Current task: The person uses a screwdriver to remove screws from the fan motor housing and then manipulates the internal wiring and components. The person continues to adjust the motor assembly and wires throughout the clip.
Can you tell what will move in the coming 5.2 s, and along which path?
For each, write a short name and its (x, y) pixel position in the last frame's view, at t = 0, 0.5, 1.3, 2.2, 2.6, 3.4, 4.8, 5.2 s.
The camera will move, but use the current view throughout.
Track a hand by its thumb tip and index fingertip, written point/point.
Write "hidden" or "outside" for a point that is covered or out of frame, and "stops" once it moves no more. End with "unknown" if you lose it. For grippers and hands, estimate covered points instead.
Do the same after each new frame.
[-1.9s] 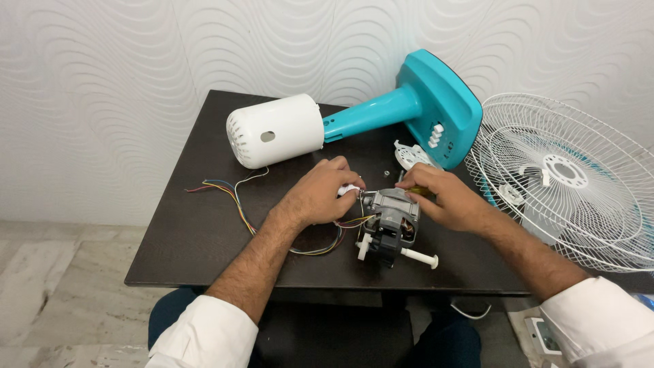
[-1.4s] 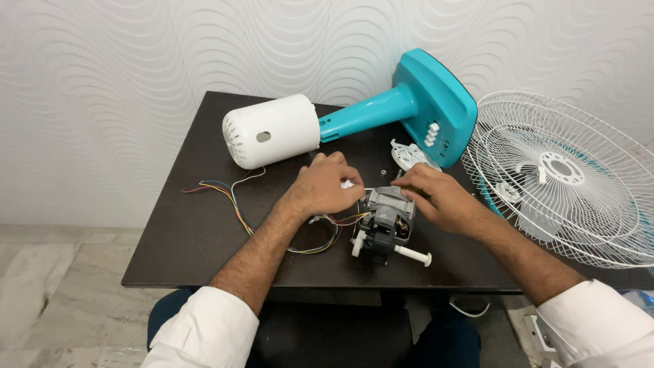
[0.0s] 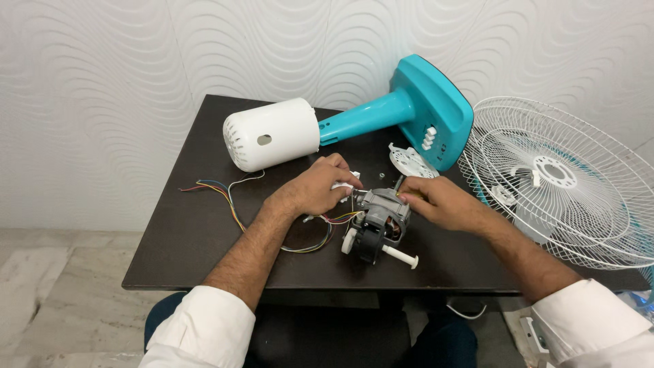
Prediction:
grey fan motor with wires: (381, 218) (383, 218) (383, 217) (381, 220) (389, 219) (392, 201) (402, 200) (403, 206)
yellow-handled screwdriver: (399, 194) (400, 194) (402, 194) (390, 182) (396, 180) (413, 190) (430, 186) (428, 184)
small white plastic neck joint: (344, 186) (347, 186) (348, 185) (344, 186) (339, 190) (340, 194) hidden (294, 185)
left hand: (351, 194)/(361, 188) (355, 191)/(364, 188) (355, 190)/(365, 185) (345, 199)/(358, 178) (339, 212)/(351, 186) (344, 209)/(350, 192) (328, 209)/(333, 175) (366, 217)/(362, 198)
right hand: (402, 201)/(403, 200) (405, 200)/(402, 196) (403, 202)/(404, 190) (375, 204)/(391, 199) (384, 207)/(399, 199) (378, 217)/(426, 191) (409, 216)/(436, 206) (411, 220)/(432, 197)

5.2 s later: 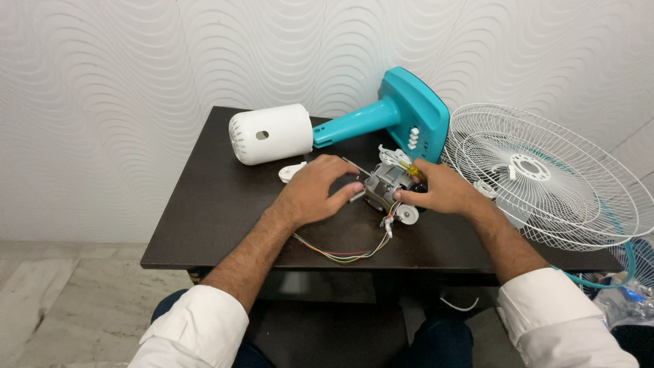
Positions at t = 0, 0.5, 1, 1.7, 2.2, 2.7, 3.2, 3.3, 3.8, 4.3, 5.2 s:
grey fan motor with wires: (389, 185) (390, 180) (395, 182) (378, 186) (373, 185) stops
yellow-handled screwdriver: (411, 169) (427, 163) (435, 204) (417, 216) stops
left hand: (357, 190)/(354, 176) (372, 200)/(365, 195) (401, 210)/(405, 166) (386, 213)/(387, 166) (384, 205)/(378, 166) stops
right hand: (397, 199)/(415, 182) (409, 189)/(418, 166) (436, 210)/(435, 219) (416, 219)/(421, 226) (412, 216)/(417, 226) (414, 214)/(417, 222) (414, 213)/(421, 237) (419, 209)/(418, 228) (414, 210)/(422, 225) (411, 212)/(420, 214) (408, 217)/(413, 214)

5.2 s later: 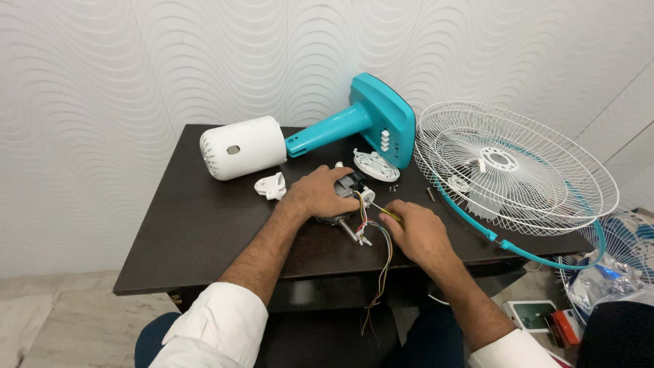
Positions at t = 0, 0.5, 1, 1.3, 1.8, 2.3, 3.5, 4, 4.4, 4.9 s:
grey fan motor with wires: (343, 189) (343, 186) (335, 185) (326, 189) (330, 189) stops
yellow-handled screwdriver: (388, 214) (394, 216) (353, 214) (345, 215) (359, 214) (359, 214) (363, 219) (355, 218) (354, 218) (368, 211)
small white plastic neck joint: (271, 186) (271, 186) (277, 181) (272, 183) (271, 190) (238, 187) (292, 214) (297, 215) (304, 211) (302, 206)
left hand: (358, 208)/(348, 171) (350, 211)/(362, 170) (270, 169)/(268, 164) (268, 194)/(259, 178) (255, 206)/(258, 181) (247, 204)/(228, 163) (289, 235)/(300, 193) (294, 238)/(305, 195) (307, 230)/(312, 190) (298, 227)/(307, 185)
right hand: (383, 218)/(389, 214) (390, 220)/(403, 223) (346, 220)/(347, 209) (340, 221)/(340, 209) (347, 217)/(345, 206) (350, 216)/(346, 207) (353, 221)/(344, 205) (341, 223)/(337, 211) (339, 222)/(334, 214) (353, 211)/(349, 205)

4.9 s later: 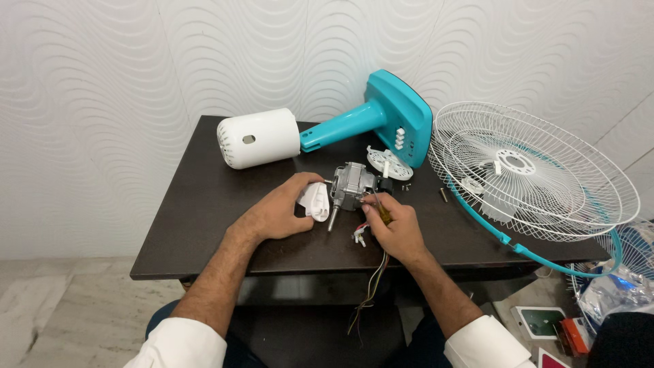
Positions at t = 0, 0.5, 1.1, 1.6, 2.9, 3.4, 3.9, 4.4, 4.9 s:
grey fan motor with wires: (355, 185) (354, 187) (355, 185) (346, 179) (346, 179) (328, 179) (338, 176) (344, 173) (380, 150)
yellow-handled screwdriver: (381, 209) (380, 212) (379, 211) (432, 191) (428, 165) (371, 175) (380, 181) (388, 175) (417, 170)
small white plastic neck joint: (316, 201) (311, 207) (310, 210) (303, 202) (291, 174) (293, 184) (299, 189) (285, 183) (286, 186)
left hand: (311, 221)/(321, 180) (314, 228)/(313, 187) (316, 228)/(316, 190) (310, 218)/(307, 181) (300, 187)/(287, 156) (304, 199)/(292, 165) (309, 202)/(299, 167) (296, 196)/(283, 164) (298, 201)/(286, 167)
right hand: (366, 208)/(362, 202) (364, 210)/(363, 204) (362, 211)/(355, 203) (421, 183)/(410, 180) (407, 167)/(404, 156) (347, 196)/(352, 160) (353, 193)/(359, 168) (365, 178)/(370, 166) (408, 161)/(400, 157)

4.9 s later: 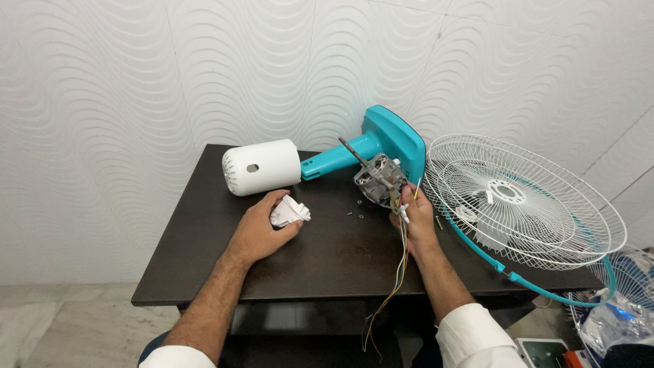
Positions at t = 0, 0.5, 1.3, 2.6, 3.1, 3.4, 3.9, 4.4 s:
grey fan motor with wires: (380, 180) (364, 195) (349, 204) (340, 195) (344, 201) (350, 199) (345, 194) (337, 180)
yellow-handled screwdriver: (414, 197) (400, 202) (384, 208) hidden (413, 198) (431, 174) (421, 167) (421, 174)
small white plastic neck joint: (289, 212) (279, 208) (280, 211) (289, 220) (270, 206) stops
left hand: (299, 225)/(288, 192) (290, 218)/(269, 192) (289, 225)/(270, 189) (295, 233)/(287, 202) (324, 216)/(323, 192) (358, 227)/(345, 176) (343, 220)/(337, 174) (339, 205)/(333, 165)
right hand: (406, 188)/(398, 184) (378, 200)/(384, 189) (360, 212)/(368, 196) (334, 227)/(336, 213) (398, 191)/(405, 186) (411, 170)/(439, 154) (397, 173)/(420, 167) (398, 167)/(410, 171)

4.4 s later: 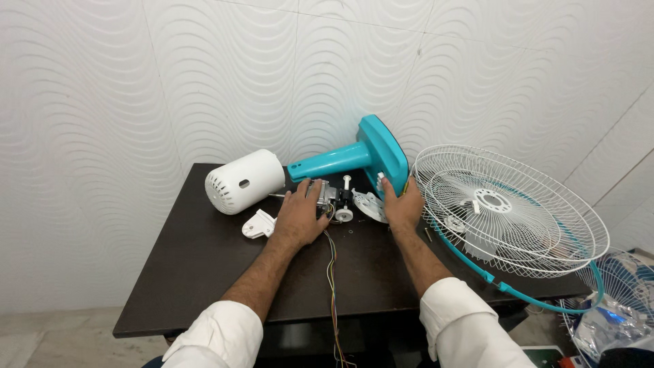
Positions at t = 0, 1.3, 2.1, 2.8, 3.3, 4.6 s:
grey fan motor with wires: (322, 196) (317, 191) (287, 173) stops
yellow-handled screwdriver: (407, 185) (418, 212) (417, 219) (415, 236) (424, 243) (360, 236)
teal fan base with column: (372, 156) (382, 149) (380, 154) (374, 168) (397, 169) (362, 173)
left hand: (326, 219)/(319, 179) (316, 218)/(339, 205) (311, 194)/(317, 180) (273, 240)/(276, 221) (330, 210)/(322, 195) (340, 188)/(340, 159)
right hand: (384, 179)/(396, 182) (397, 195)/(410, 193) (396, 203)/(409, 198) (393, 218)/(406, 214) (404, 221)/(417, 221) (348, 231)/(342, 218)

